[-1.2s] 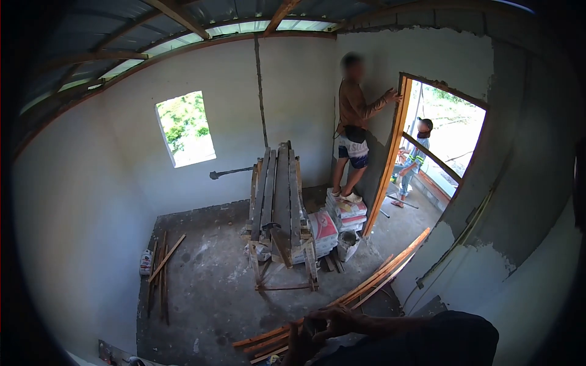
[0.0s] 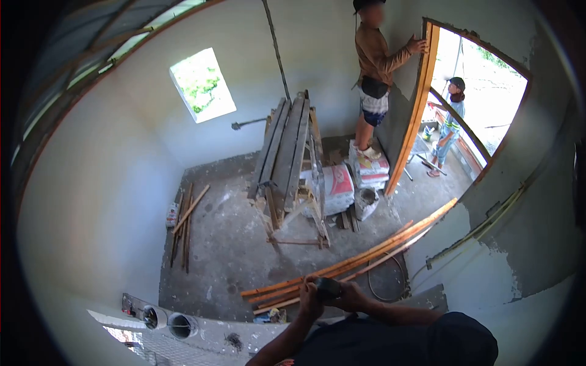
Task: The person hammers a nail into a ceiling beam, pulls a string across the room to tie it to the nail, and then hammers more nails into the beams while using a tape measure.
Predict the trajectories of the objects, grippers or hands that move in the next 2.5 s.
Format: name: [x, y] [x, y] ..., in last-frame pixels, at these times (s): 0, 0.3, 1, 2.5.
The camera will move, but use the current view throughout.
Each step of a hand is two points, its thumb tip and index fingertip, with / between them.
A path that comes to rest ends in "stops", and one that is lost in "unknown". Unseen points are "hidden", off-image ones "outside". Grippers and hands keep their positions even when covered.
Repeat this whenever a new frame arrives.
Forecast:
black and orange tape measure: [327, 289] [316, 301] [330, 304] outside
left hand: [308, 285]/[319, 280] [312, 295]/[316, 286] [336, 306]/[331, 295] [241, 353]/[227, 338]
right hand: [326, 304]/[327, 289] [322, 304]/[313, 291] [336, 295]/[338, 300] [401, 98]/[385, 104]

